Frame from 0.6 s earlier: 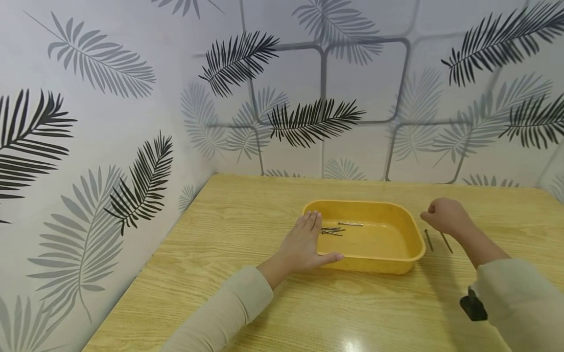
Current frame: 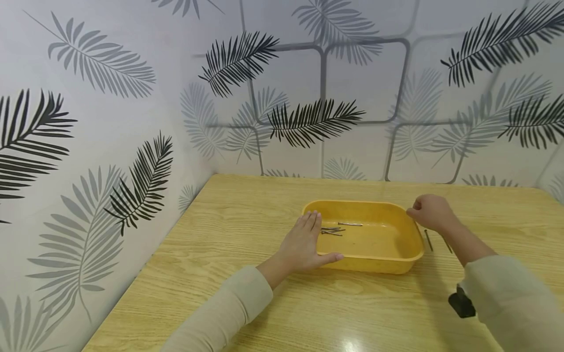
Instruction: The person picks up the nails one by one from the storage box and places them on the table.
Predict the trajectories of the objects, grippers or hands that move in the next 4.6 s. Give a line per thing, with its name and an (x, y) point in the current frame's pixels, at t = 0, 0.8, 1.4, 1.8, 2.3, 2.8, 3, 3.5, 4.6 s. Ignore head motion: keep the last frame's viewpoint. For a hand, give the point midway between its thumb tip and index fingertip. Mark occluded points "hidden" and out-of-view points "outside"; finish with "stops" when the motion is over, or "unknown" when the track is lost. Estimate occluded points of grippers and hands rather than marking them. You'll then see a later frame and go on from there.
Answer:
right hand: (405, 211) (383, 215) (363, 223) (352, 227) (341, 228) (334, 229) stops

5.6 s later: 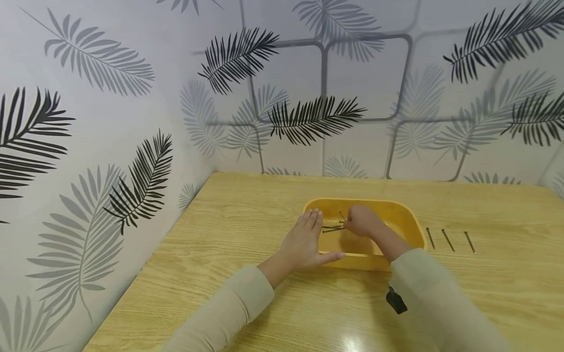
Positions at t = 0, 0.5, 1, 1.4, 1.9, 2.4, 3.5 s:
dark metal nail: (342, 217) (351, 209) (362, 207) (375, 206) (392, 202) (405, 202) (433, 209)
right hand: (347, 221) (356, 215) (367, 213) (378, 214) (390, 209) (401, 211) (426, 219)

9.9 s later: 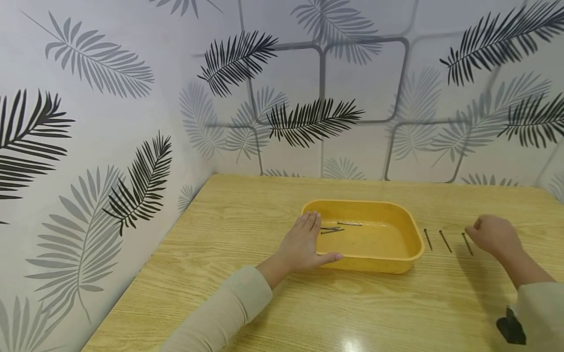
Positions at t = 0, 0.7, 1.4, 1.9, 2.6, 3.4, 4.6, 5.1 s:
right hand: (458, 229) (444, 221) (428, 214) (409, 210) (390, 213) (370, 219) (343, 225) (337, 225)

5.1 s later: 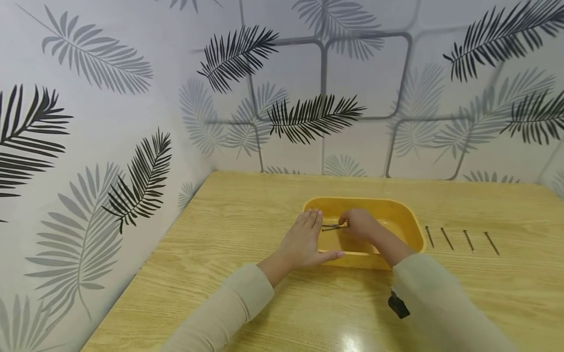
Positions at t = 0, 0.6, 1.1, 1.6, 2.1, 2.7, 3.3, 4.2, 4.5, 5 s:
dark metal nail: (333, 229) (332, 229) (334, 236) (336, 235) (340, 235) (351, 221) (364, 212) (379, 205) (383, 202) (396, 201)
right hand: (338, 223) (334, 227) (341, 230) (341, 233) (344, 232) (357, 225) (367, 219) (378, 214) (382, 211) (391, 212)

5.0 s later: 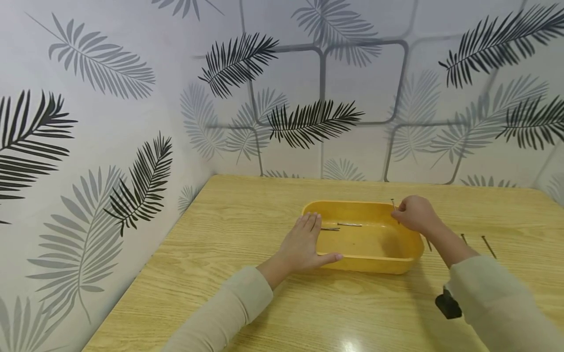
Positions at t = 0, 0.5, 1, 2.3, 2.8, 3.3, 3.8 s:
dark metal nail: (394, 204) (406, 206) (418, 211) (436, 234) (437, 242) (438, 252) (437, 261)
right hand: (389, 215) (399, 216) (414, 220) (428, 238) (429, 247) (430, 256) (431, 265)

